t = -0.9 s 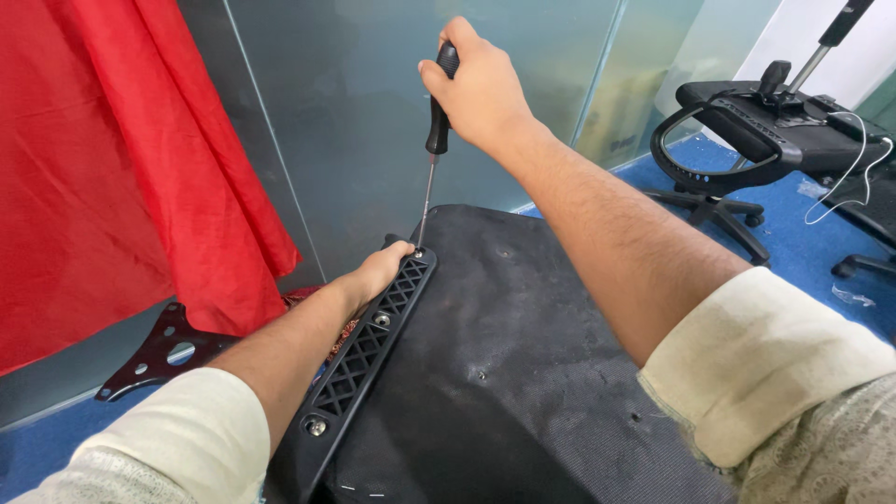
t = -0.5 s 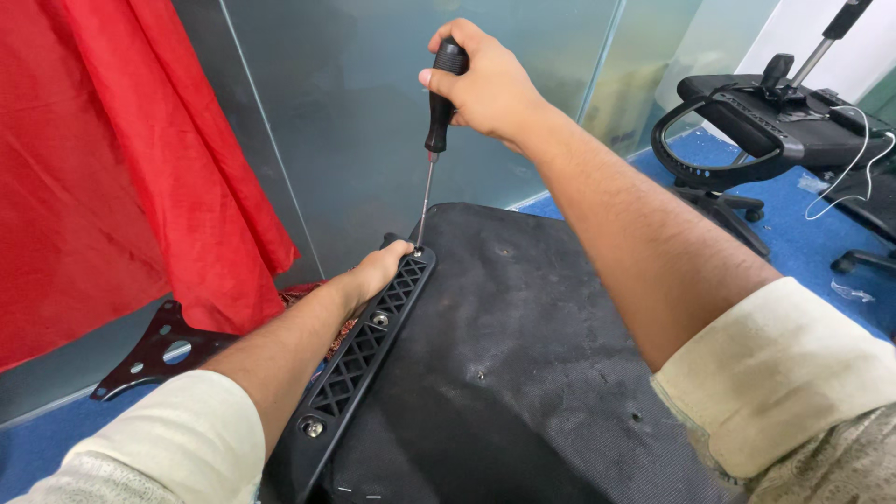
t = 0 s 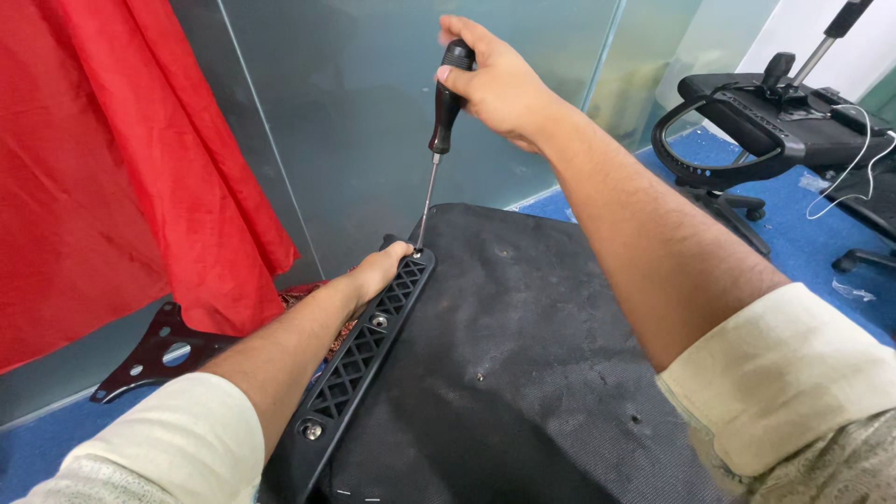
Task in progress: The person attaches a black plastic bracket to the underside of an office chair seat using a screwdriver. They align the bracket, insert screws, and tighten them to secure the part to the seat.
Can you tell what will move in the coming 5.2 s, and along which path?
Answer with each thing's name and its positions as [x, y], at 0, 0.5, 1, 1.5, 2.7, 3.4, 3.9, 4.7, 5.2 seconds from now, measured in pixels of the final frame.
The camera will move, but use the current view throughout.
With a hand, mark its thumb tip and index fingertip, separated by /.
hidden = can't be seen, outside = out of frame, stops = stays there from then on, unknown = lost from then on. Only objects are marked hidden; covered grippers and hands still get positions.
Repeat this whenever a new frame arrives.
right hand: [440, 76]/[438, 25] [420, 72]/[439, 50] [438, 92]/[419, 47] [410, 93]/[422, 58] [420, 83]/[439, 55] [406, 72]/[416, 81] [420, 40]/[409, 72] [463, 31]/[443, 79] [448, 34]/[432, 81]

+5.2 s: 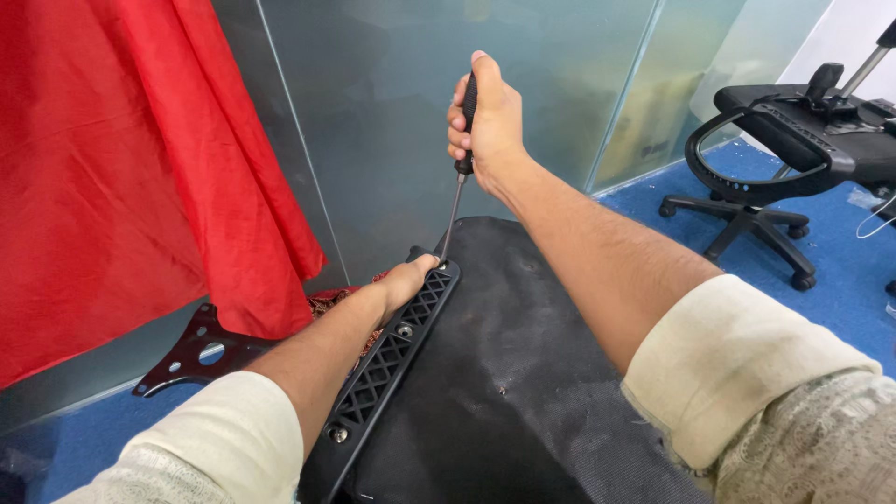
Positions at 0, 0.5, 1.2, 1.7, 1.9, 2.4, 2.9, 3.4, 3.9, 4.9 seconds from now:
black-handled screwdriver: [463, 167] [454, 166] [459, 165] [465, 157] [457, 159] [456, 160] [450, 161] stops
left hand: [434, 261]/[447, 291] [433, 253]/[445, 283] [437, 253]/[446, 283] [447, 244]/[431, 221] [449, 245]/[452, 230] [446, 242]/[451, 236] stops
right hand: [480, 52]/[462, 97] [470, 44]/[447, 96] [473, 42]/[453, 93] [488, 54]/[464, 82] [468, 60]/[449, 82] [458, 73]/[454, 41] [444, 92]/[443, 68] [450, 96]/[436, 55] [421, 111]/[425, 52] [434, 93]/[440, 57]

